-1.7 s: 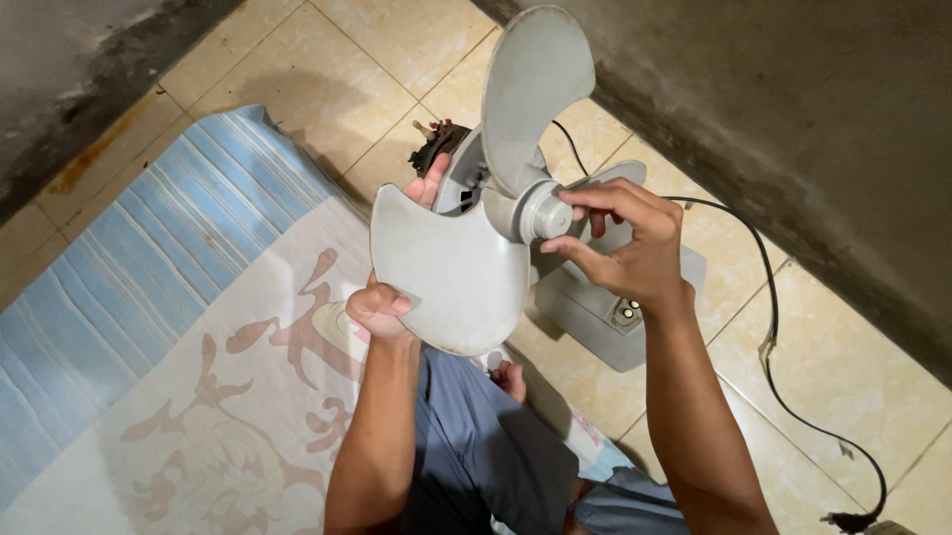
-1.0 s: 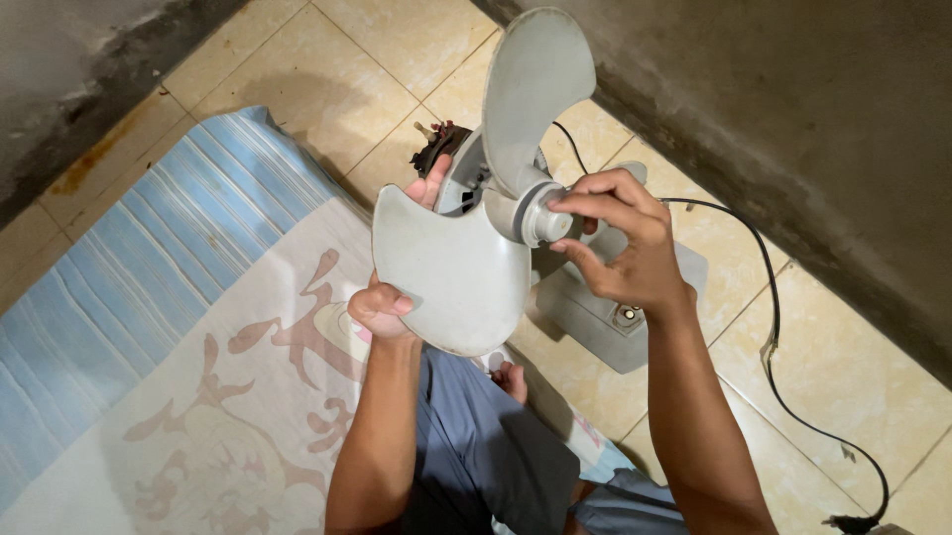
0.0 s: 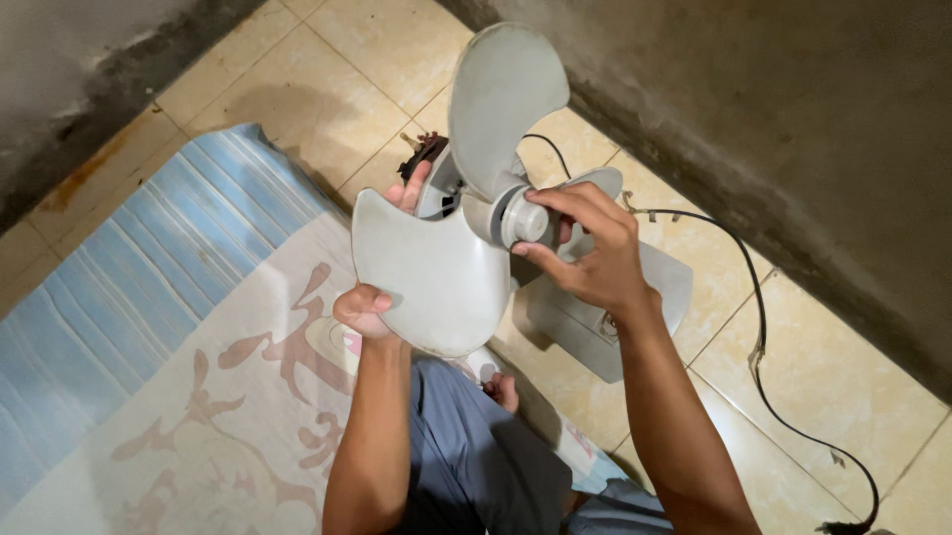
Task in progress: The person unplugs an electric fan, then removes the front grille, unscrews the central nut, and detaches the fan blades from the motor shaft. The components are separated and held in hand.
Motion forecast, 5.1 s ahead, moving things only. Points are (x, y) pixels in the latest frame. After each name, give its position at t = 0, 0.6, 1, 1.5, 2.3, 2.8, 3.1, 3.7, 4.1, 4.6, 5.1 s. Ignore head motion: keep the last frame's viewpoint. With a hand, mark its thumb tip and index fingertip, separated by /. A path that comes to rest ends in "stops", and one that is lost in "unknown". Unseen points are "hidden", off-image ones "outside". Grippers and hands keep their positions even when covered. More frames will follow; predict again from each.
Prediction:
round gray plastic blade nut: (524, 220) (518, 213) (515, 210) (508, 209) (519, 207) (535, 212) (550, 209) (544, 227) (541, 227) (549, 255) (557, 262)
fan body with exposed motor and gray base: (443, 181) (439, 175) (438, 177) (428, 178) (428, 179) (423, 181) (424, 183) (434, 186) stops
left hand: (384, 305)/(397, 184) (380, 286)/(394, 170) (378, 283)/(394, 172) (373, 286)/(386, 176) (376, 287)/(388, 175) (372, 291)/(380, 178) (373, 289)/(382, 180) (376, 293)/(384, 180) stops
right hand: (515, 249)/(530, 198) (514, 239)/(525, 188) (509, 237)/(522, 188) (504, 240)/(515, 187) (511, 228)/(537, 191) (552, 230)/(549, 187) (577, 228)/(564, 188) (594, 242)/(541, 217) (590, 249)/(545, 188) (601, 274)/(553, 214) (598, 294)/(567, 219)

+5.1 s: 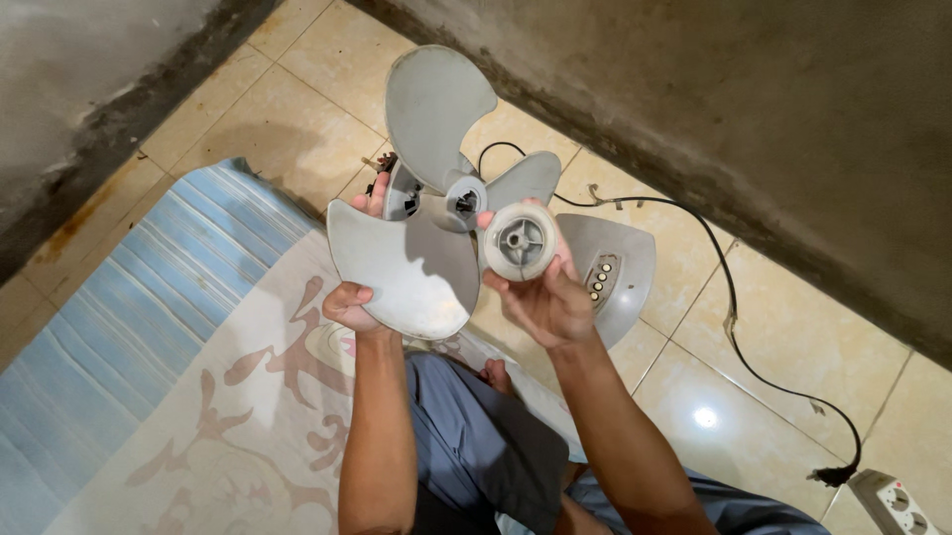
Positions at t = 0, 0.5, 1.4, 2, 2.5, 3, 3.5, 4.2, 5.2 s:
gray three-blade fan propeller: (460, 202) (459, 204) (466, 194) (541, 183) (563, 185) (589, 186) (553, 181) (544, 180) (517, 200)
round gray plastic blade nut: (521, 241) (487, 247) (573, 291) hidden (796, 329) (699, 318) (673, 329) (679, 354) (679, 354)
fan body with exposed motor and gray base: (403, 192) (403, 193) (410, 179) (490, 159) (505, 164) (531, 167) (490, 181) (481, 173) (456, 177)
left hand: (363, 295)/(360, 191) (365, 295)/(360, 194) (376, 282)/(366, 178) (457, 267)/(461, 177) (480, 287)/(476, 202) (529, 287)/(501, 219) (474, 286)/(473, 221) (460, 276)/(456, 216) (419, 284)/(421, 186)
right hand: (558, 263)/(526, 203) (492, 283)/(497, 214) (519, 297)/(532, 241) (618, 315)/(629, 271) (645, 317)/(666, 291) (631, 322)/(651, 308) (630, 344)/(643, 327) (638, 313)/(657, 300) (607, 232)/(581, 198)

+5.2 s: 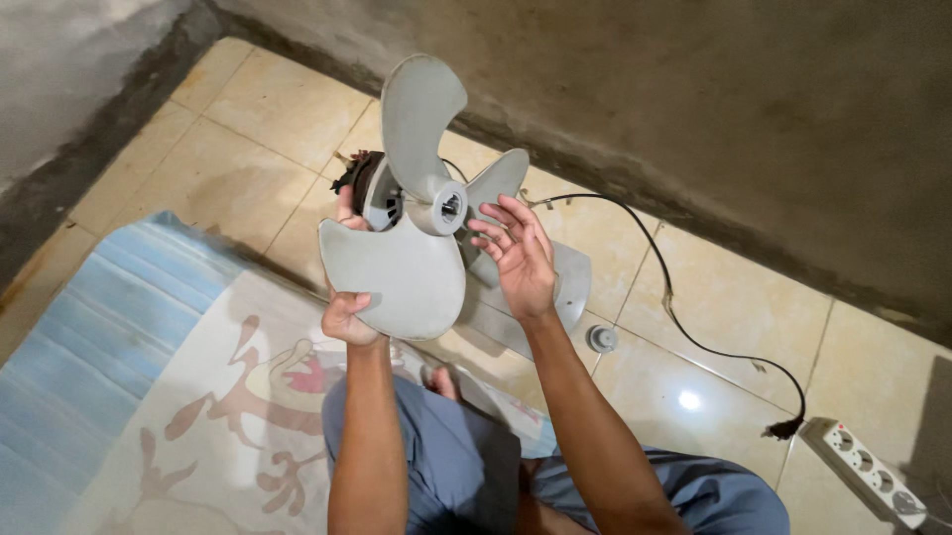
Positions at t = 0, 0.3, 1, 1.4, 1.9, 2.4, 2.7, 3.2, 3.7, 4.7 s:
gray three-blade fan propeller: (442, 207) (429, 207) (430, 218) (434, 213) (429, 215) (420, 215) (420, 220) (417, 219) (420, 219) (501, 211)
fan body with exposed motor and gray base: (381, 193) (371, 199) (369, 224) (374, 233) (375, 242) (370, 250) (369, 256) (368, 251) (371, 250) (383, 211)
left hand: (360, 300)/(349, 206) (345, 297)/(340, 214) (338, 303)/(343, 248) (296, 279)/(346, 267) (361, 234)/(336, 202) (356, 238)/(328, 215) (350, 244)/(325, 223) (348, 241)/(328, 220) (345, 235)/(331, 217) (344, 222)/(332, 204)
right hand: (532, 226)/(504, 198) (512, 224)/(488, 204) (439, 247)/(456, 219) (443, 244)/(459, 207) (439, 244)/(451, 206) (410, 254)/(444, 180) (393, 251)/(416, 186) (391, 244)/(417, 186) (395, 242)/(418, 184) (528, 222)/(504, 206)

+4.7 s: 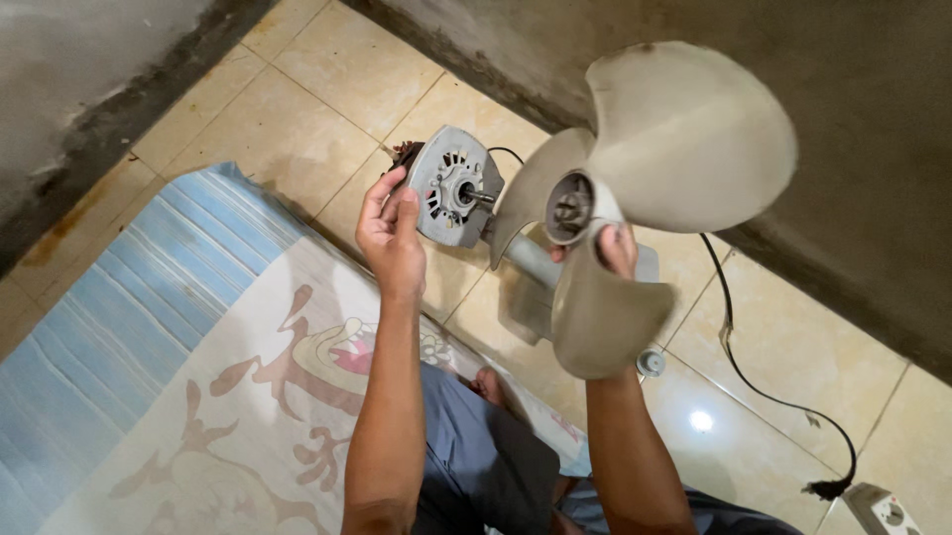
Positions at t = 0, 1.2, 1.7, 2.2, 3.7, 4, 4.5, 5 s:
gray three-blade fan propeller: (583, 210) (624, 234) (574, 244) (561, 240) (588, 248) (624, 255) (685, 274) (757, 314)
fan body with exposed motor and gray base: (452, 187) (442, 175) (410, 176) (390, 186) (408, 201) (422, 193) (509, 176) (601, 179)
left hand: (411, 192)/(400, 171) (398, 179)/(390, 162) (361, 184)/(356, 165) (337, 198)/(334, 180) (352, 216)/(340, 206) (371, 213)/(355, 204) (492, 187)/(475, 170) (613, 186)/(613, 154)
right hand: (613, 228)/(586, 204) (653, 242)/(603, 227) (599, 241)/(554, 234) (578, 239)/(539, 237) (562, 270)/(595, 214) (596, 277)/(635, 225) (648, 288)/(700, 244) (715, 322)/(778, 285)

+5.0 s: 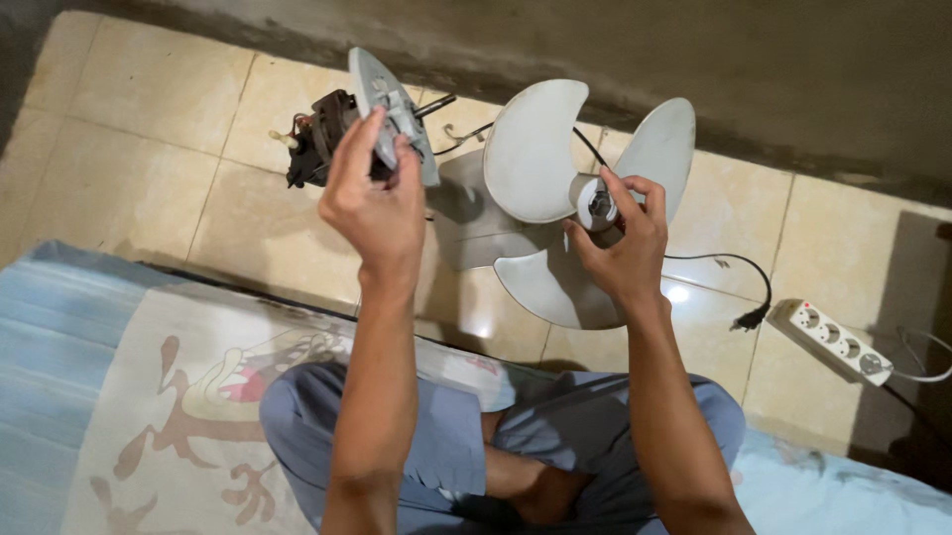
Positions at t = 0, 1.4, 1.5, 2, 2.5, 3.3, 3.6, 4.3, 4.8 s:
gray three-blade fan propeller: (597, 202) (670, 220) (664, 224) (642, 228) (648, 239) (648, 244) (652, 243) (658, 243) (652, 252)
round gray plastic blade nut: (560, 273) (560, 273) (560, 273) (560, 273) (560, 273) (552, 259) (554, 257) (571, 269) (580, 271)
fan body with exposed motor and gray base: (382, 137) (479, 143) stops
left hand: (397, 139)/(374, 107) (555, 277)/(548, 248) (570, 271)/(564, 235) (594, 257)/(587, 231) (578, 273)/(573, 255) (558, 296)/(555, 255) (566, 291)/(560, 255) (577, 287)/(575, 256) (569, 234)/(563, 206)
right hand: (568, 225)/(601, 168) (615, 243)/(644, 198) (610, 247)/(637, 201) (600, 255)/(618, 218) (608, 265)/(628, 231) (619, 272)/(641, 237) (630, 274)/(641, 236) (627, 265)/(655, 222) (564, 231)/(569, 213)

